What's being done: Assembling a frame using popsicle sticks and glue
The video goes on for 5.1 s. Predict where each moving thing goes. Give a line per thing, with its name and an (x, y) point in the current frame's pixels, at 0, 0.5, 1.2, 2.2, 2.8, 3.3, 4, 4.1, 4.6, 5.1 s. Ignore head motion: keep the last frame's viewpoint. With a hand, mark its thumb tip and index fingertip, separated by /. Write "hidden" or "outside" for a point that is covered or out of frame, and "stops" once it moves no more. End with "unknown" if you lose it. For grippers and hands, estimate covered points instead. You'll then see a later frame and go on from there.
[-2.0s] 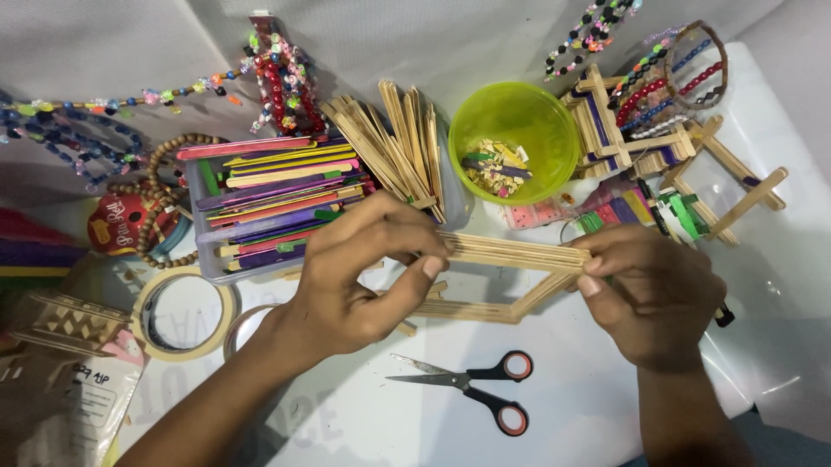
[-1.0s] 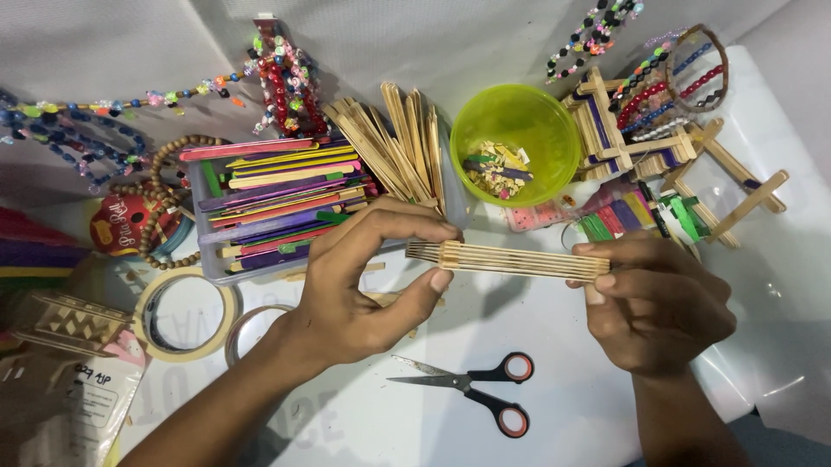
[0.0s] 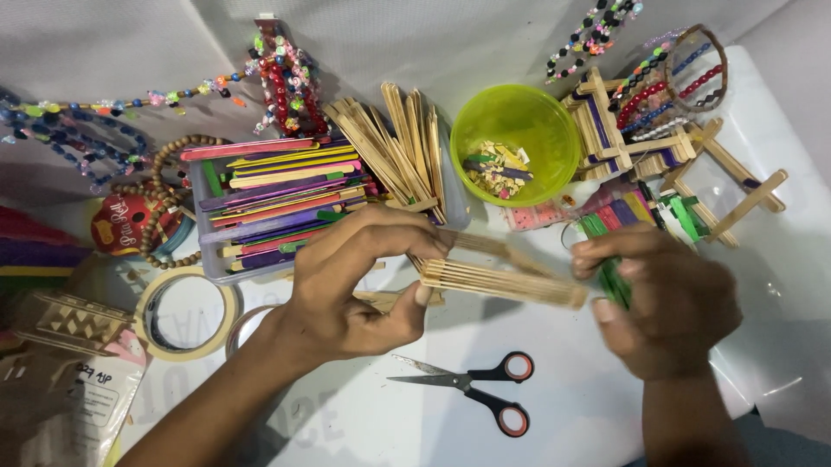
square popsicle stick frame: (496, 272) (498, 286) (497, 290) (512, 318) (508, 331) (486, 311) (480, 299) (483, 300) (481, 295) (480, 293)
white glue bottle with thin nozzle: (580, 193) (580, 193) (585, 194) (665, 276) (688, 288) (680, 149) (598, 127) (602, 133) (646, 184) (643, 205)
left hand: (431, 282)/(435, 246) (439, 297)/(447, 269) (433, 299)/(444, 272) (459, 312)/(473, 285) (461, 315)/(478, 287) (434, 289)/(448, 264) (421, 282)/(438, 251) stops
right hand: (597, 289)/(618, 263) (606, 208)/(620, 192) (572, 205)/(597, 203) (656, 309)/(650, 258) (689, 319)/(659, 266) (725, 184)/(672, 165) (672, 167)/(615, 153) (672, 173)/(615, 158) (694, 224)/(658, 196) (706, 252)/(666, 205)

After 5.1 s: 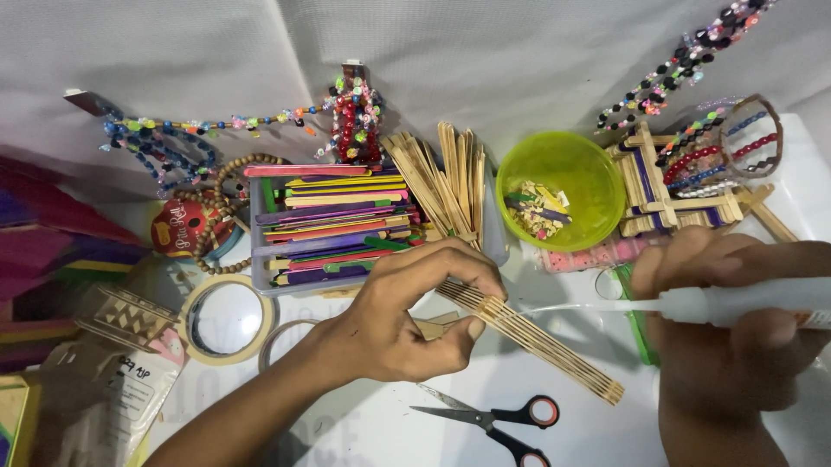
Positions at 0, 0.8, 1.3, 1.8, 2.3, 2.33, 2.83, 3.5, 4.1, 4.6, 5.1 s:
square popsicle stick frame: (530, 340) (530, 341) (530, 341) (530, 341) (530, 341) (530, 342) (530, 342) (528, 341) (528, 340) (517, 312) (479, 242)
white glue bottle with thin nozzle: (750, 302) (747, 309) (744, 313) (743, 316) (744, 316) (744, 316) (742, 317) (741, 322) (745, 324) (763, 290) (648, 223)
left hand: (477, 320)/(495, 291) (479, 321)/(494, 293) (478, 321)/(495, 295) (477, 320)/(494, 294) (478, 320)/(495, 294) (479, 320)/(495, 294) (479, 322)/(495, 294) (478, 323)/(495, 294) (478, 323)/(494, 294) (455, 292)/(468, 263) (389, 215)/(393, 194)
right hand: (774, 331)/(726, 274) (775, 338)/(723, 283) (768, 341)/(720, 288) (765, 341)/(715, 290) (763, 344)/(718, 290) (765, 344)/(719, 290) (764, 346)/(716, 288) (739, 348)/(712, 290) (750, 346)/(725, 290) (760, 308)/(762, 264) (604, 266)/(608, 220)

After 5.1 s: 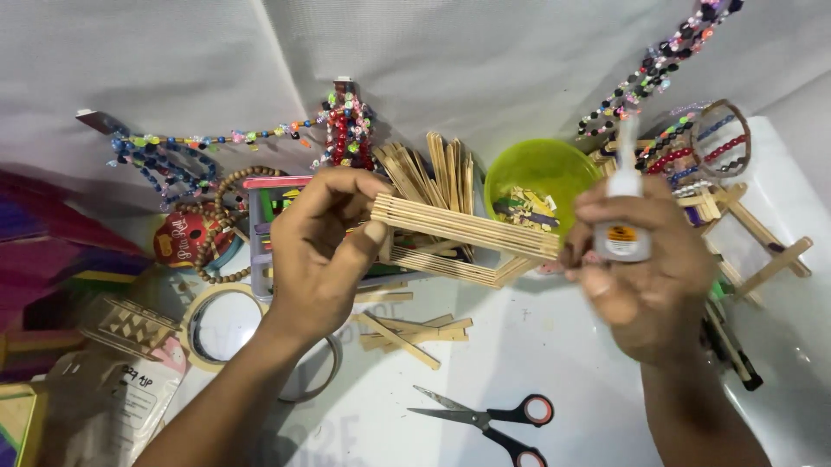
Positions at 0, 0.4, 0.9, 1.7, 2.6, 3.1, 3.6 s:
square popsicle stick frame: (465, 241) (478, 248) (465, 285) (456, 302) (442, 323) (444, 320) (456, 319)
white glue bottle with thin nozzle: (623, 221) (599, 230) (570, 262) (593, 254) (686, 267) (698, 272) (705, 282)
left hand: (380, 218)/(384, 199) (398, 226)/(401, 209) (440, 294)/(461, 237) (460, 307)/(463, 285) (451, 341)/(456, 321) (455, 335)/(457, 315) (469, 331)/(467, 312)
right hand: (585, 262)/(587, 219) (556, 257)/(563, 225) (524, 296)/(530, 266) (565, 285)/(569, 271) (669, 302)/(677, 249) (681, 306)/(666, 244) (707, 315)/(680, 264)

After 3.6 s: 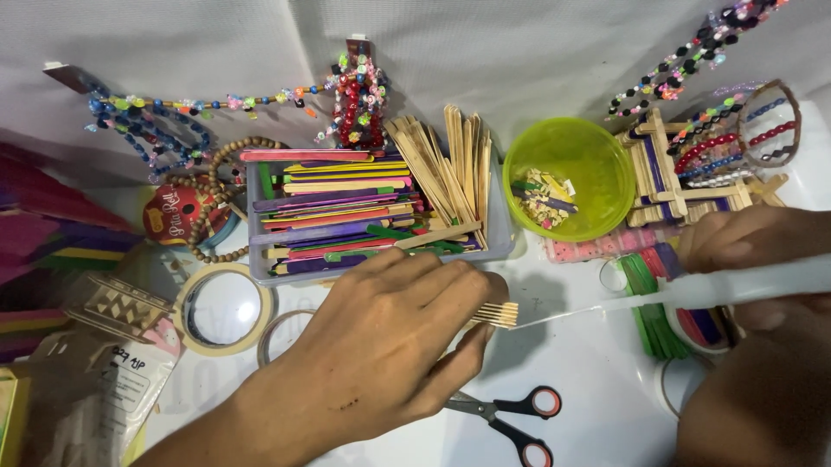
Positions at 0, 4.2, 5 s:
square popsicle stick frame: (474, 315) (474, 318) (454, 309)
white glue bottle with thin nozzle: (747, 283) hidden (796, 230)
left hand: (488, 329)/(486, 308) (489, 330)/(485, 309) (468, 317)/(463, 292)

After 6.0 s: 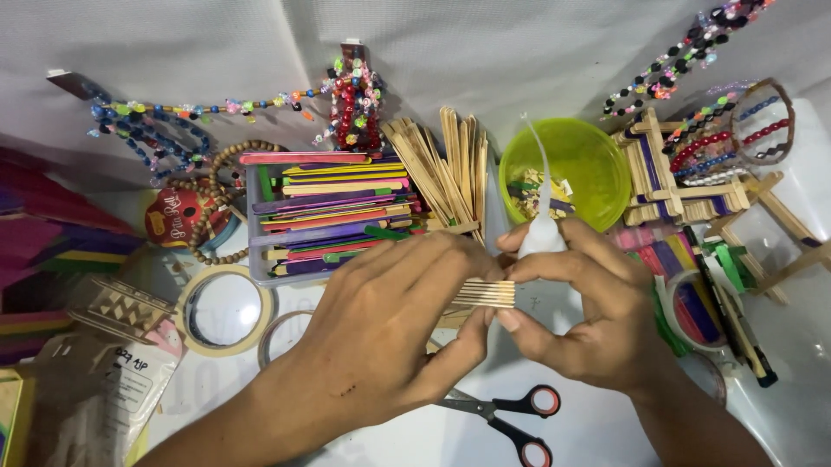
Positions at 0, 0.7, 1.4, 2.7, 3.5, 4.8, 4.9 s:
square popsicle stick frame: (467, 298) (504, 275) (492, 303) (435, 308) (449, 315) (496, 313) (500, 310)
white glue bottle with thin nozzle: (543, 241) (622, 215) (572, 222) (639, 247) (601, 267) (591, 270) (591, 270)
left hand: (485, 310)/(485, 282) (416, 255)/(412, 212) (484, 283)/(509, 266) (437, 234)/(435, 214) (405, 228)/(441, 197) (464, 257)/(456, 243) (464, 256)/(451, 247)
right hand: (503, 310)/(511, 275) (577, 276)/(586, 241) (554, 289)/(553, 253) (624, 263)/(640, 241) (582, 280)/(596, 258) (497, 399)/(485, 373) (499, 399)/(491, 371)

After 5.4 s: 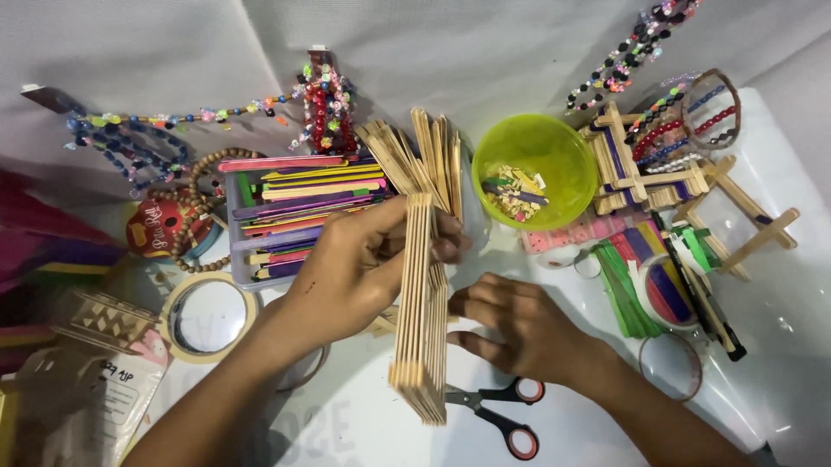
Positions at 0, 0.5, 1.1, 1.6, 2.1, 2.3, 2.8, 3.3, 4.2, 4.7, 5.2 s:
square popsicle stick frame: (419, 309) (473, 297) (479, 295) (503, 278) (497, 286) (468, 263) (437, 251) (434, 247) (430, 242) (442, 239) (483, 299)
plain wooden popsicle stick: hidden hidden hidden hidden hidden hidden hidden hidden hidden (627, 305) (514, 271)
left hand: (435, 247)/(457, 234) (442, 242)/(426, 248) (443, 242)/(434, 238) (455, 255)/(456, 224) (457, 261)/(462, 243) (423, 241)/(432, 222) (377, 198)/(390, 152) (341, 185)/(356, 132) (361, 174)/(369, 159) (378, 191)/(382, 174) (442, 271)/(446, 250)
right hand: (451, 337)/(460, 327) (476, 385)/(472, 350) (484, 383)/(480, 356) (566, 291)/(557, 269) (571, 288)/(552, 281) (577, 299)/(547, 267) (448, 319)/(444, 315) (434, 315)/(426, 314) (486, 302)/(472, 307) (690, 310)/(677, 305) (558, 285)/(571, 280)

